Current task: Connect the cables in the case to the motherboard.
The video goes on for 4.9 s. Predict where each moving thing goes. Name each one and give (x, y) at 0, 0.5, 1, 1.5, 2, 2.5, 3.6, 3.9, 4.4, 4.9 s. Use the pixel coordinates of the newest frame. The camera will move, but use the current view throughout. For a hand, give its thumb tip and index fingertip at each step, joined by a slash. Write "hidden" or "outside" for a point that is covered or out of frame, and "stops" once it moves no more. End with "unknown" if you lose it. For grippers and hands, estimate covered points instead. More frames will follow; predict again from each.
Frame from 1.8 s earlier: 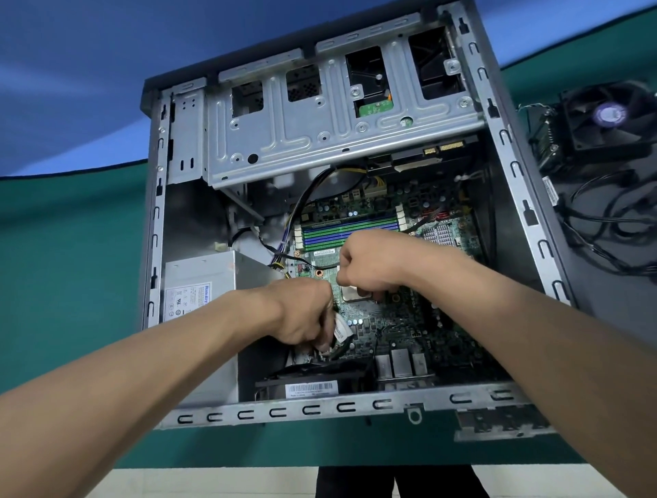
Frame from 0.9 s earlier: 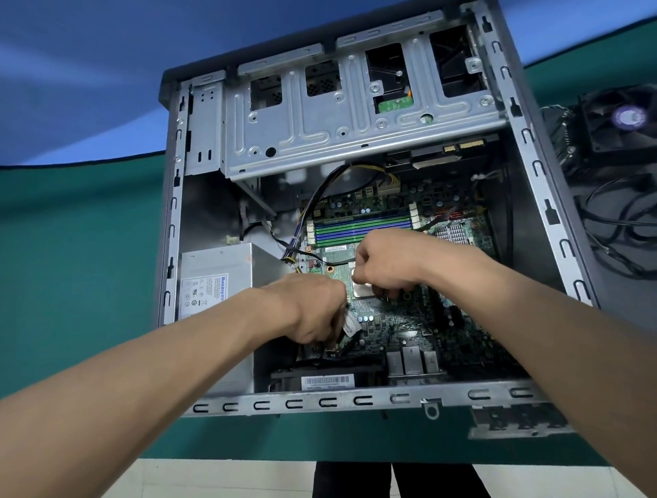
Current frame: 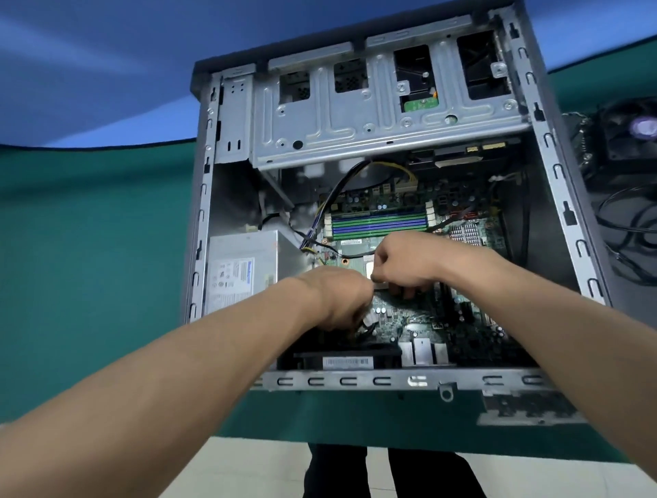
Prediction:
black multi-connector SATA power cable: (631, 226) (631, 226) (631, 226) (631, 226) (589, 238) (642, 216) (456, 150) (453, 102) (460, 150) (418, 257)
left hand: (355, 318)/(349, 319) (346, 304)/(350, 311) (415, 260)/(397, 279) outside/(643, 161) (607, 169)/(615, 170) (625, 151)/(620, 167) outside (433, 44)/(458, 49) (476, 73)/(484, 80) (385, 132)/(410, 177)
right hand: (377, 274)/(381, 286) (483, 231)/(480, 249) (571, 245)/(583, 183) (621, 239)/(608, 253) (610, 248)/(625, 217) outside outside/(578, 70) (474, 52)/(435, 84) (480, 60)/(489, 104) (506, 154)/(483, 180)

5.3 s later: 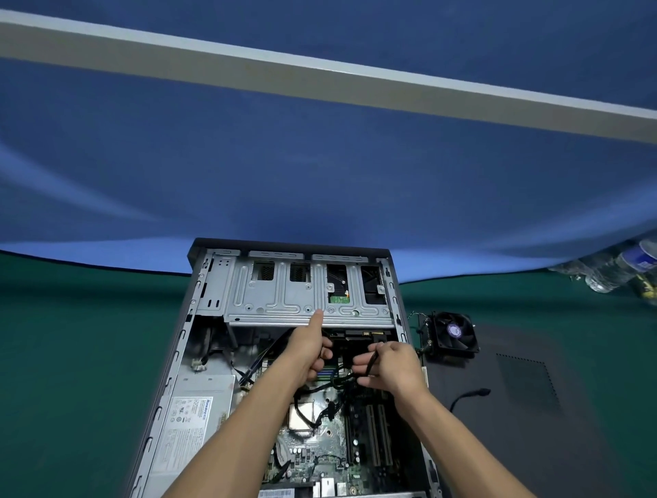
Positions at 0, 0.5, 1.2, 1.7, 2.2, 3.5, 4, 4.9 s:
black multi-connector SATA power cable: (331, 398) (333, 398) (328, 401) (330, 401) (319, 408) (307, 384) (312, 385) (308, 407)
left hand: (317, 309)/(330, 344) (316, 310)/(337, 349) (317, 310)/(335, 351) (317, 306)/(330, 343) (313, 377)/(319, 351) (301, 389)/(314, 393) (313, 379)/(316, 385) (295, 376)/(308, 375)
right hand: (381, 345)/(366, 349) (382, 346)/(368, 352) (381, 346)/(367, 351) (377, 342)/(366, 349) (331, 366)/(332, 378) (317, 375)/(314, 384) (320, 380)/(315, 382) (342, 360)/(336, 374)

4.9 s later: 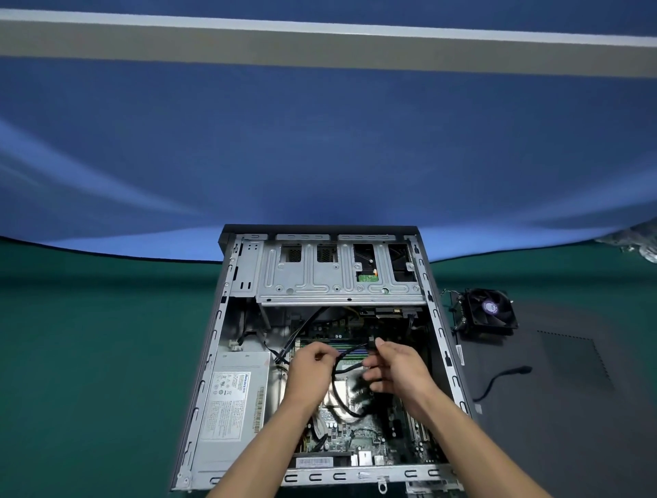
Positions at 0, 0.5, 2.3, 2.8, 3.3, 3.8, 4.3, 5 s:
black multi-connector SATA power cable: (342, 382) (360, 363) (363, 372) (363, 369) (364, 370) (365, 370) (365, 371) (359, 377)
left hand: (328, 353)/(340, 353) (356, 355)/(363, 335) (333, 318)/(336, 323) (333, 313)/(342, 318) (336, 315)/(349, 321) (331, 324)/(339, 315) (330, 323)/(339, 315) (359, 312)/(357, 318)
right hand: (373, 338)/(368, 351) (359, 343)/(351, 348) (439, 302)/(434, 294) (439, 303)/(436, 297) stops

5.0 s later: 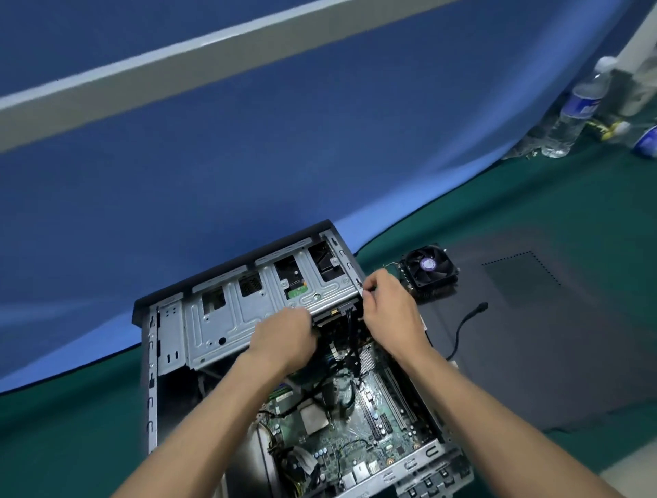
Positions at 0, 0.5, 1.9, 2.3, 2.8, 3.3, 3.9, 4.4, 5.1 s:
black SATA data cable with white tag: (454, 351) (428, 309) (392, 272) (345, 323) (344, 360) (343, 366) (345, 376) (353, 363) (360, 349)
left hand: (298, 330)/(298, 337) (347, 280)/(340, 299) (336, 256)/(346, 270) (295, 315)/(303, 293) (280, 316)/(290, 315) (275, 364)/(287, 341) (289, 374)/(287, 348) (322, 377)/(320, 377) (332, 338)/(335, 331)
right hand: (363, 288)/(365, 284) (413, 303)/(414, 301) (410, 215)/(405, 230) (379, 266)/(370, 280) (362, 306)/(367, 318) (352, 321)/(372, 338) (358, 313)/(363, 327) (363, 311)/(371, 330) (356, 314)/(377, 328)

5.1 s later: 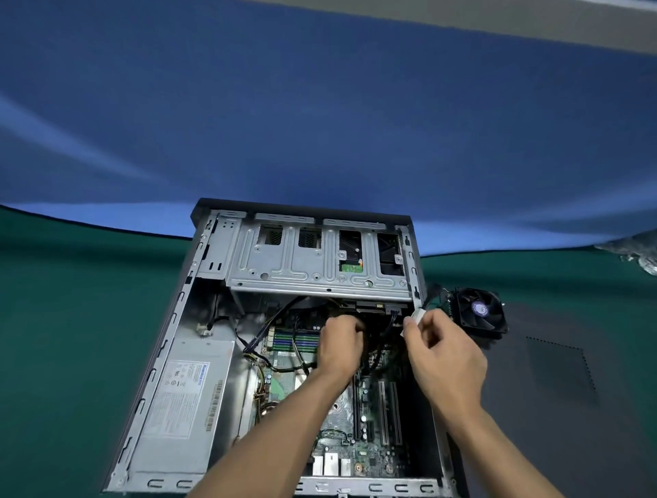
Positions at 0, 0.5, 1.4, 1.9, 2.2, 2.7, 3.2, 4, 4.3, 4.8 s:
black SATA data cable with white tag: (392, 354) (395, 356) (391, 375) (391, 378) (389, 373) (389, 376) (392, 376) (392, 389) (390, 387) (392, 375)
left hand: (357, 328)/(362, 322) (358, 332)/(362, 328) (363, 330)/(369, 325) (366, 340)/(371, 329) (360, 333)/(359, 336) (362, 334)/(367, 328) (365, 331)/(364, 333) (361, 348)/(367, 337) (358, 352)/(367, 340) (369, 331)/(370, 332)
right hand: (408, 321)/(424, 346) (411, 324)/(422, 331) (413, 321)/(422, 332) stops

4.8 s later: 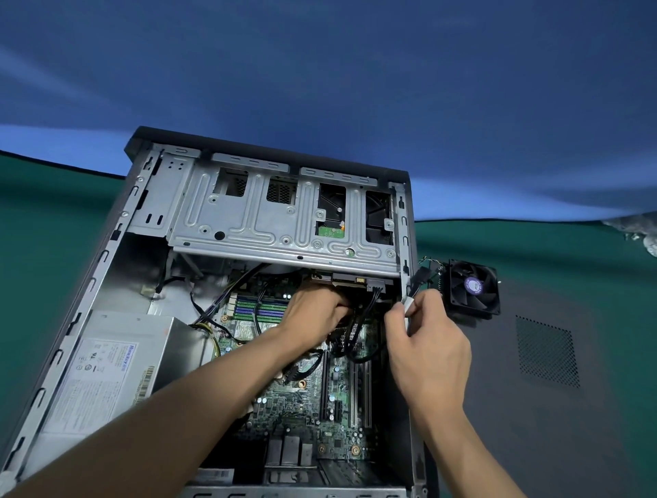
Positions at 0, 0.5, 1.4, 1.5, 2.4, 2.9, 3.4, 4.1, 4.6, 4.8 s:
black SATA data cable with white tag: (368, 357) (367, 359) (369, 361) (369, 362) (365, 376) (361, 372) (364, 335) (366, 363) (367, 359) (368, 356)
left hand: (347, 304)/(348, 303) (346, 306)/(348, 301) (348, 308)/(352, 298) (347, 309)/(352, 302) (330, 337)/(344, 317) (332, 308)/(337, 300) (343, 311)/(344, 303) (338, 306)/(346, 313) (340, 305)/(339, 316) (343, 309)/(344, 314)

